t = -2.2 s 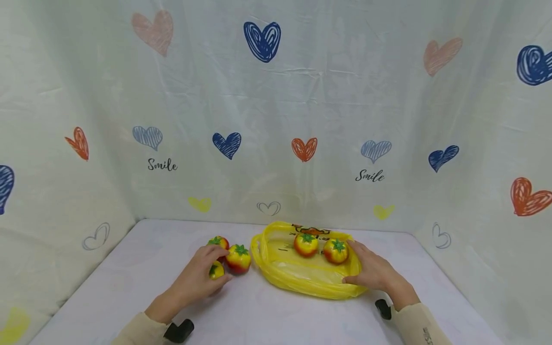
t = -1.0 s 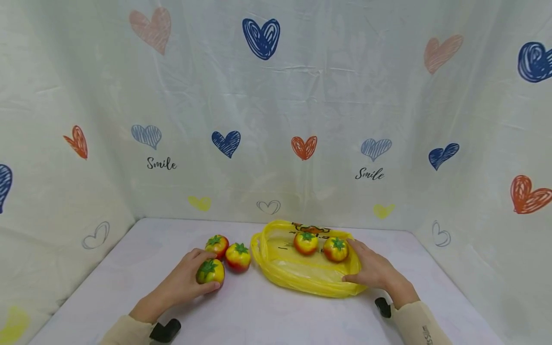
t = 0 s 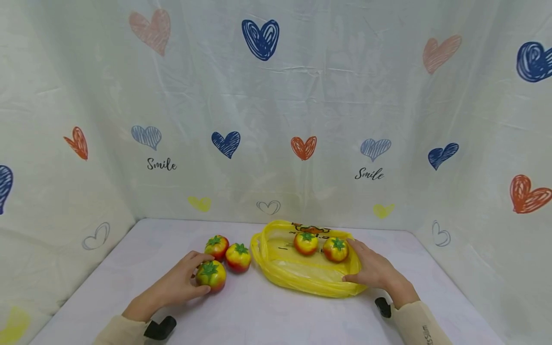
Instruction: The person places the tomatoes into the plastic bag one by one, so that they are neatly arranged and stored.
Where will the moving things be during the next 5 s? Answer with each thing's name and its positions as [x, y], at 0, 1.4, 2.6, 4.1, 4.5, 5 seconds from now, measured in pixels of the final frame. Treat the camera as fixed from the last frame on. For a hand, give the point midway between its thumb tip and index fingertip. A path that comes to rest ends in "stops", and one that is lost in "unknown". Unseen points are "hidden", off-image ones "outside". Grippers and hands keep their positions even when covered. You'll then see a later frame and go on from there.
red-yellow tomato: [212, 276] [212, 278] [222, 273] [259, 247] [268, 240] [279, 233]
left hand: [209, 278] [210, 281] [220, 276] [256, 249] [267, 242] [277, 235]

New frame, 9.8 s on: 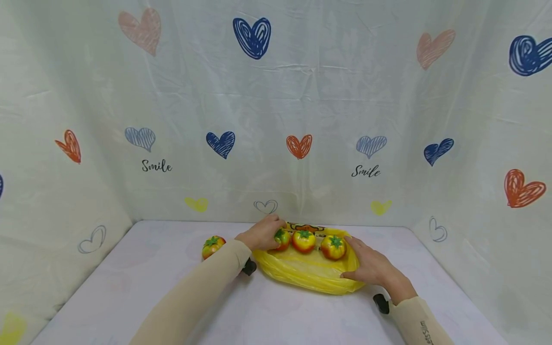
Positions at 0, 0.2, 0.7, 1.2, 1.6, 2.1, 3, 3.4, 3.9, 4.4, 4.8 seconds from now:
left hand: [280, 239] [281, 239] [281, 238] [278, 238] [270, 240] [261, 248] [241, 255] [230, 252] [221, 250] [216, 249] [214, 250]

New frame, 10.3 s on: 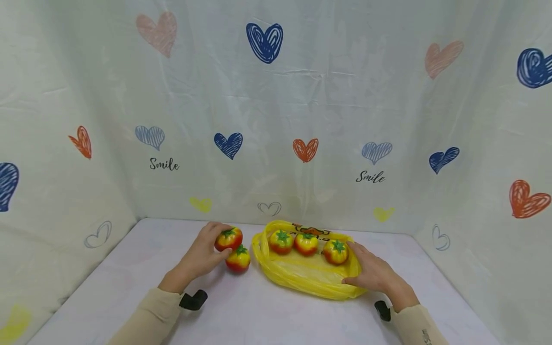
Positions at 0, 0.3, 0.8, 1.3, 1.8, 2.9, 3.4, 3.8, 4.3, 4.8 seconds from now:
red-yellow tomato: [229, 240] [238, 241] [255, 242] [278, 246] [292, 249] [314, 257] [318, 261] [321, 263] stops
left hand: [228, 242] [237, 245] [255, 245] [277, 249] [293, 252] [317, 262] [320, 267] stops

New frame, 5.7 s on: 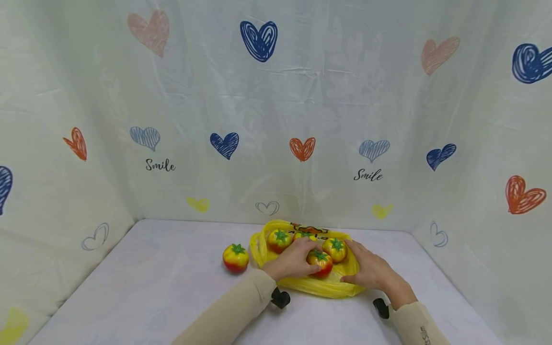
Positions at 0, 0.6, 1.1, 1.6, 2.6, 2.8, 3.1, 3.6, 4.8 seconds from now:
left hand: [320, 263] [313, 262] [300, 267] [285, 269] [249, 264] [246, 263] [241, 260] [237, 258] [234, 260]

